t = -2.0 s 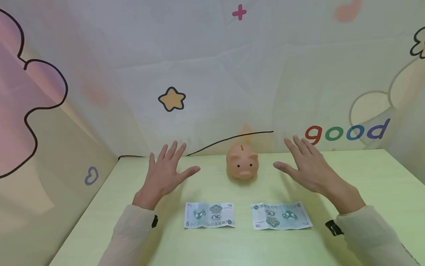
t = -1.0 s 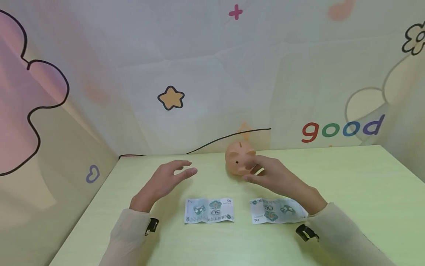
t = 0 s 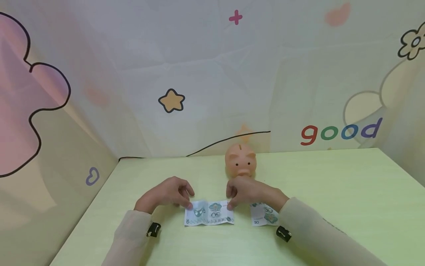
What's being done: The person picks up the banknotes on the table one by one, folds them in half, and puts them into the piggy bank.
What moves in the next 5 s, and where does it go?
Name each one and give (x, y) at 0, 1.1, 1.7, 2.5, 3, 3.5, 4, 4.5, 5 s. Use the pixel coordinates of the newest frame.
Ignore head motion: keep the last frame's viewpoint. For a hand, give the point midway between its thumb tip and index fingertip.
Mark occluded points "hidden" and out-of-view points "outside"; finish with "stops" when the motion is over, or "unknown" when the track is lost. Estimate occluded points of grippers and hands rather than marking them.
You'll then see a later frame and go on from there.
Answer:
pale green 50 banknote: (209, 213) (209, 209) (213, 191) (230, 154) (234, 146) (237, 146) (239, 148) (238, 148) (236, 142)
left hand: (195, 197) (194, 195) (196, 182) (214, 145) (215, 138) (223, 140) (233, 143) (236, 144) (239, 143)
right hand: (230, 198) (232, 197) (236, 180) (252, 148) (257, 139) (252, 138) (246, 141) (242, 143) (240, 141)

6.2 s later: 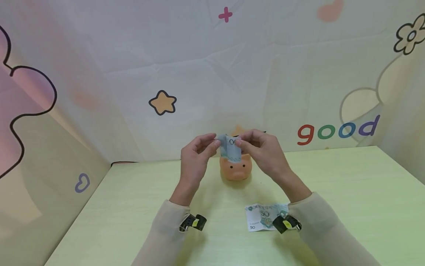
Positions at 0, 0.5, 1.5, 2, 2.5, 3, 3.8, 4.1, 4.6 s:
left hand: (220, 139) (220, 141) (220, 141) (220, 142) (221, 142) (221, 143) (222, 145) stops
right hand: (238, 142) (239, 142) (243, 140) (243, 140) (244, 138) stops

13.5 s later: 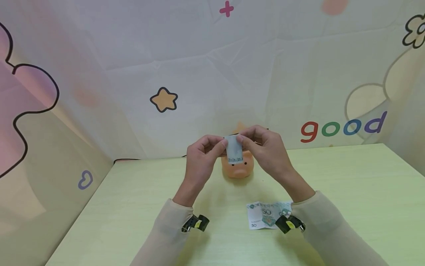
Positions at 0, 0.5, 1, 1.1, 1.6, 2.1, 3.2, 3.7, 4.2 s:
pale green 50 banknote: (234, 149) (235, 149) (235, 148) (235, 148) (236, 147) (236, 145) (239, 142) stops
left hand: (227, 142) (228, 142) (229, 143) (229, 143) (230, 143) (230, 143) (232, 145) (233, 146) (234, 148)
right hand: (240, 139) (240, 138) (240, 138) (240, 137) (241, 137) (241, 136) (246, 133) stops

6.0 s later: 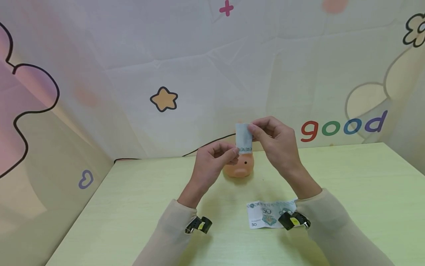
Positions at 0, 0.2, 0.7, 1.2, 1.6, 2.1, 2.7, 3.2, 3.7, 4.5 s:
pale green 50 banknote: (244, 138) (244, 138) (244, 138) (241, 140) (237, 144) stops
left hand: (238, 150) (238, 151) (237, 150) (234, 145) (232, 143) (230, 142) (229, 143) (232, 144) stops
right hand: (250, 129) (250, 128) (250, 128) (247, 131) (243, 134) (241, 136) (238, 138) stops

